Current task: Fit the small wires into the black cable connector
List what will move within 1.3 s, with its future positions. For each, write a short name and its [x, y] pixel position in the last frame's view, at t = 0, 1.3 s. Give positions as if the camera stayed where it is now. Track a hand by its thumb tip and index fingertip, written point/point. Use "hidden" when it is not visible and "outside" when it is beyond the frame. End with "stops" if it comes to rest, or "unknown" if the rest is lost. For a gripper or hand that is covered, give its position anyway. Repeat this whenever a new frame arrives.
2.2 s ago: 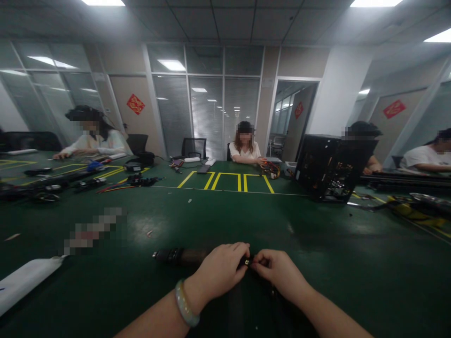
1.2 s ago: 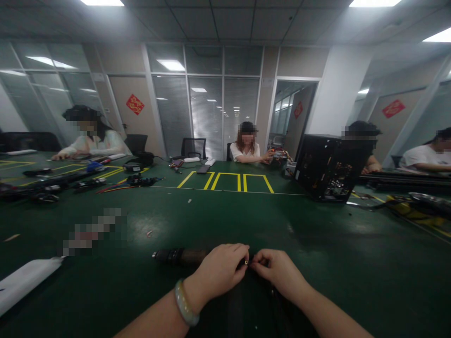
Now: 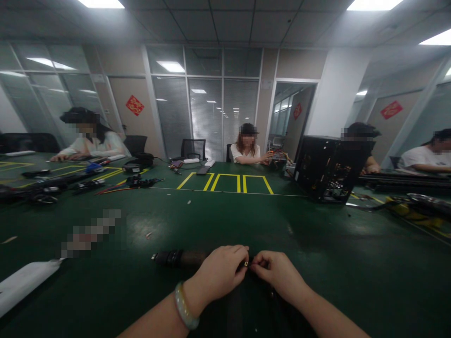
right hand: [253, 265]/[252, 270] [251, 261]/[249, 261]

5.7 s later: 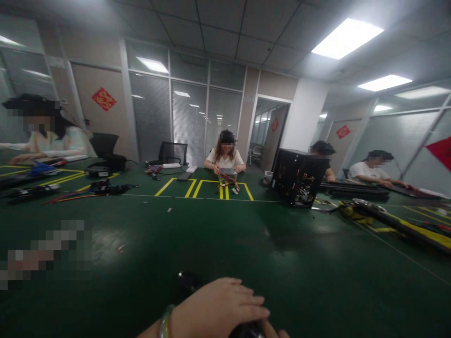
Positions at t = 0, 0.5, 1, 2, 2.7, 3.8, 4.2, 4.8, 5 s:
black electric screwdriver with cable: [211, 305] [213, 301] [201, 277] [189, 270] [195, 262] [195, 265] stops
left hand: outside/[277, 314] outside/[265, 327] [224, 290]/[239, 267] [230, 277]/[230, 253] [234, 269]/[236, 250] [233, 271]/[236, 266] [233, 272]/[236, 267] [233, 272]/[234, 270] [233, 272]/[236, 272]

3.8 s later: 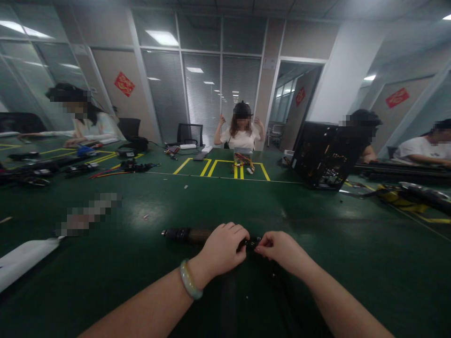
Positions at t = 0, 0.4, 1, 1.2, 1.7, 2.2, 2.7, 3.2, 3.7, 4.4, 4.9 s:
right hand: [257, 250]/[260, 251] [254, 250]/[256, 253] [252, 249]/[252, 251] [251, 249]/[251, 251] [253, 248]/[253, 252] [251, 245]/[251, 248] stops

